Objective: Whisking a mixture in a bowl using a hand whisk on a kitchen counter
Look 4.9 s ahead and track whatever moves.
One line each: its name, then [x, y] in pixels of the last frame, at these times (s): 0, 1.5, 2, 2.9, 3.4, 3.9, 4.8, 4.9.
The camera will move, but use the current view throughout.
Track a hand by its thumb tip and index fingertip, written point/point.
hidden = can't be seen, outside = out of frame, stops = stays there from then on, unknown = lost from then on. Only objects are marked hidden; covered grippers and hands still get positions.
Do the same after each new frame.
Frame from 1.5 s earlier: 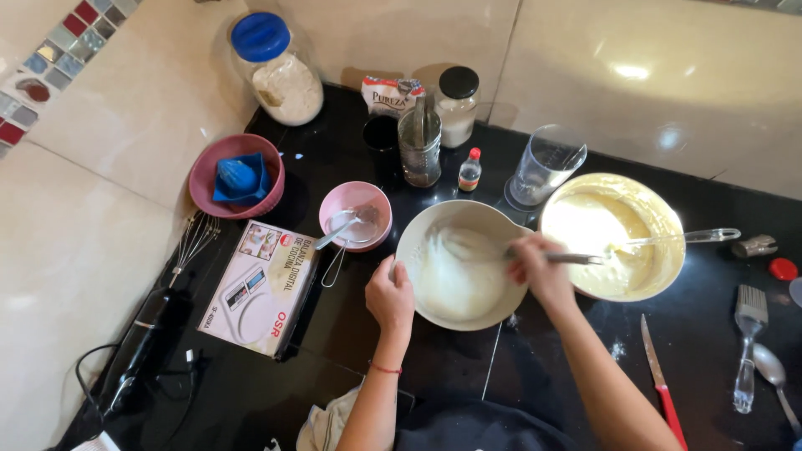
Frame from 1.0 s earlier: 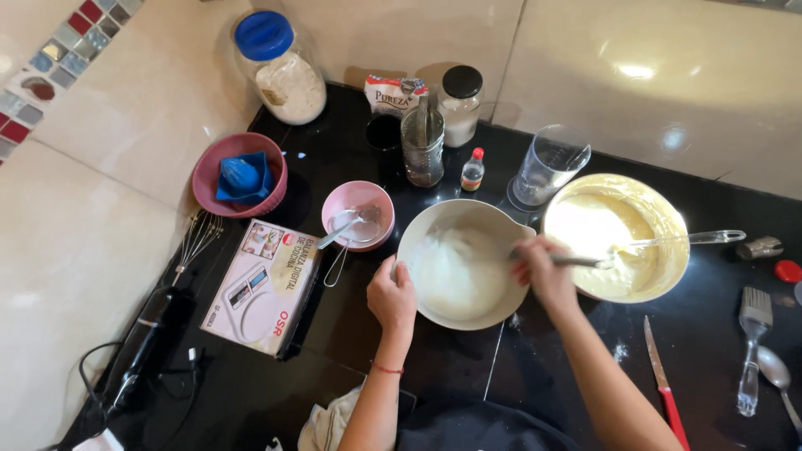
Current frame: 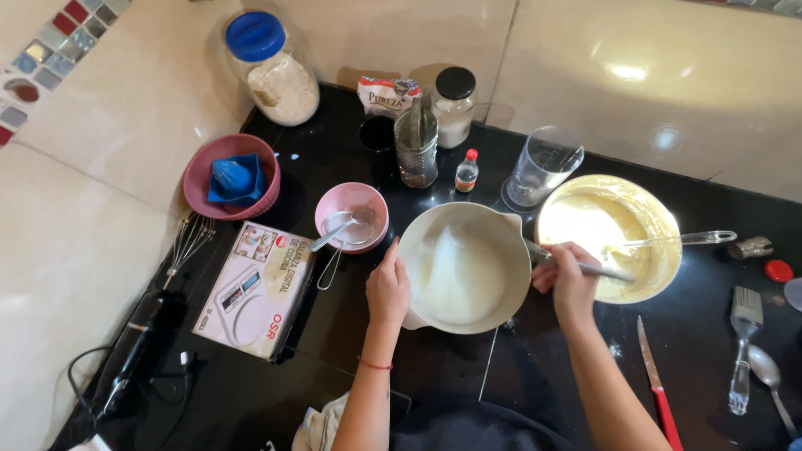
metal hand whisk: [536, 254] [520, 279] [515, 286] [538, 253] [534, 262] [528, 264] [516, 261] [512, 272]
right hand: [554, 248]/[540, 251] [524, 267]/[516, 275] [523, 272]/[513, 278] [555, 249]/[544, 252] [547, 247]/[535, 256] [537, 251]/[527, 256] [522, 249]/[512, 255] [521, 256]/[512, 262]

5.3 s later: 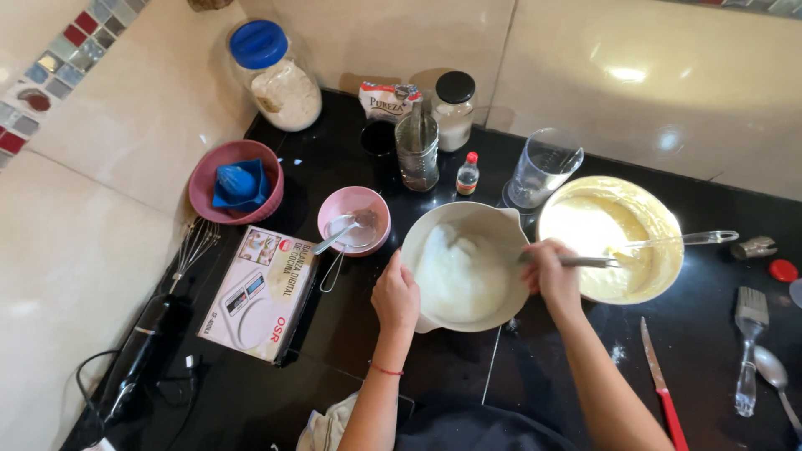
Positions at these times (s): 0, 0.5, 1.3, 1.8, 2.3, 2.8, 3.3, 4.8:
metal hand whisk: [525, 258] [536, 251] [529, 260] [523, 256] [528, 258] [541, 253] [543, 253] [531, 263]
left hand: [403, 269]/[400, 252] [404, 269]/[401, 252] [404, 269]/[402, 253] [405, 269]/[401, 253] [408, 257]/[397, 236] [410, 253]/[414, 236] stops
right hand: [534, 247]/[523, 252] [547, 241]/[536, 248] [538, 249]/[528, 253] [530, 245]/[522, 251] [534, 249]/[527, 256] [552, 243]/[541, 247] [558, 242]/[545, 248] [541, 247]/[531, 256]

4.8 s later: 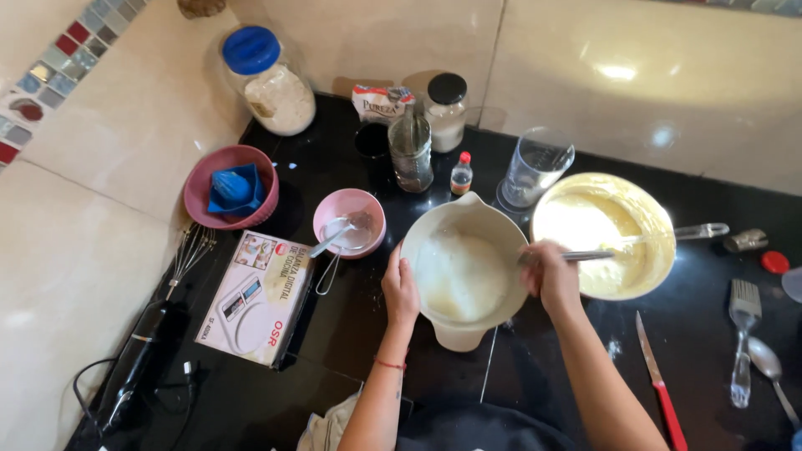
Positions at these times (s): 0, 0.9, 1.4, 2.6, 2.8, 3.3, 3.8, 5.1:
metal hand whisk: [525, 259] [535, 269] [518, 258] [512, 269] [528, 252] [527, 248] [527, 250] [534, 243]
left hand: [403, 258]/[404, 241] [392, 254]/[380, 236] [392, 253]/[395, 231] stops
right hand: [534, 244]/[524, 253] [548, 260]/[537, 265] [526, 244]/[518, 255] [516, 255]/[512, 269] [536, 243]/[526, 251] [536, 240]/[528, 246] [535, 239]/[527, 247] [542, 233]/[534, 242]

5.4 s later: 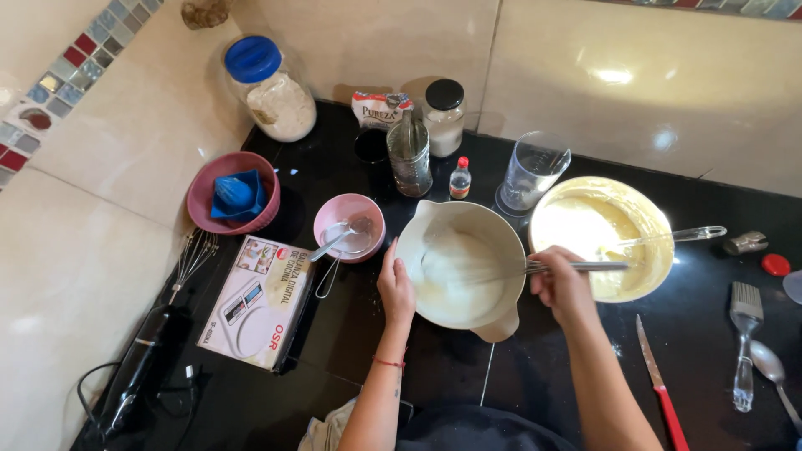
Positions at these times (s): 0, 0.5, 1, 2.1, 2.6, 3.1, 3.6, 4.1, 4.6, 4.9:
metal hand whisk: [529, 268] [543, 269] [488, 244] [513, 258] [514, 257] [511, 259] [510, 259] [512, 257] [515, 257] [506, 270]
left hand: [396, 261]/[396, 239] [401, 274]/[384, 261] [393, 257]/[394, 238] stops
right hand: [540, 253]/[530, 262] [555, 259]/[546, 267] [485, 237]/[492, 239] [520, 249]/[511, 257] [520, 247]/[514, 258] [515, 248]/[510, 258] [515, 250]/[510, 259] [516, 246]/[510, 256] [519, 246]/[515, 256] [508, 258]/[505, 267]

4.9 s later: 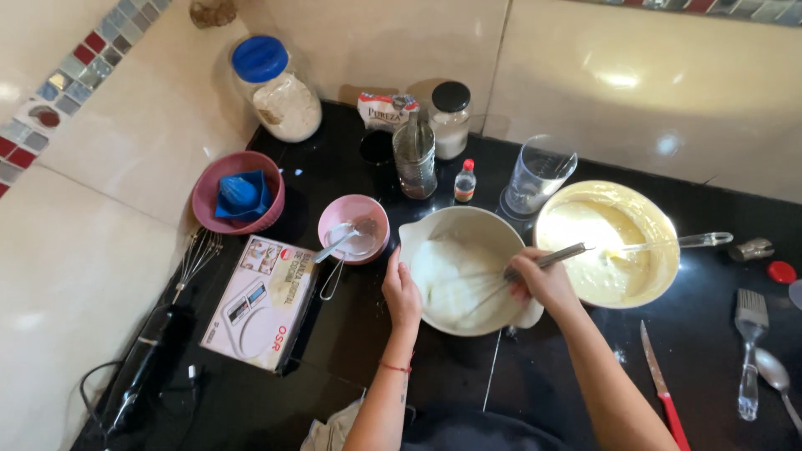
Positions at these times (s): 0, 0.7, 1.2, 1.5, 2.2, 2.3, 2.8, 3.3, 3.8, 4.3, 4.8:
metal hand whisk: [511, 273] [534, 263] [473, 285] [506, 259] [506, 283] [527, 262] [534, 257] [533, 254] [524, 261] [518, 264] [516, 264]
left hand: [400, 263]/[399, 246] [404, 286]/[392, 272] [407, 267]/[397, 248] [401, 265]/[397, 252] stops
right hand: [513, 261]/[510, 270] [547, 250]/[536, 256] [470, 281]/[468, 281] [507, 247]/[516, 260] [509, 271]/[502, 276] [533, 248]/[526, 253] [538, 244]/[531, 250] [538, 245]/[530, 252] [529, 250]/[522, 258] [521, 255]/[515, 262] [520, 255]/[516, 264]

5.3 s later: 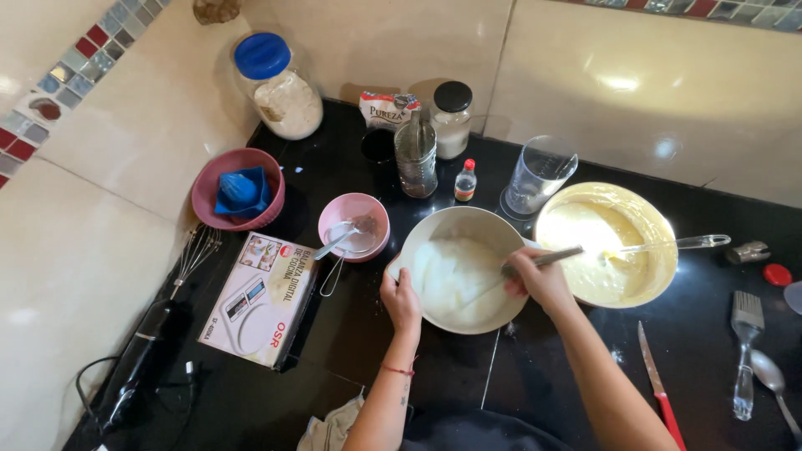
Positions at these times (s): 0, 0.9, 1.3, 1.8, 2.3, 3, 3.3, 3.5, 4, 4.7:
metal hand whisk: [509, 269] [514, 256] [518, 272] [528, 288] [482, 286] [439, 328] [407, 323] [405, 324] [390, 379] [426, 343]
beige mixing bowl with spout and handle: [465, 271] [465, 272] [464, 274] [459, 283] [459, 295] [465, 300] [464, 295] [464, 295] [437, 339] [454, 310]
left hand: [403, 267]/[401, 255] [403, 268]/[401, 256] [403, 269]/[401, 257] [402, 288]/[396, 276] [415, 320]/[396, 306] [439, 343]/[416, 307] [418, 323]/[417, 312] [408, 349]/[409, 313] [388, 414]/[382, 366] [407, 360]/[422, 334]
right hand: [508, 260]/[504, 265] [518, 246]/[515, 255] [525, 253]/[518, 262] [533, 271]/[522, 281] [476, 283]/[487, 289] [425, 350]/[436, 323] [523, 293]/[532, 279] [520, 306]/[529, 296] [479, 293]/[459, 284] [508, 283]/[493, 265]

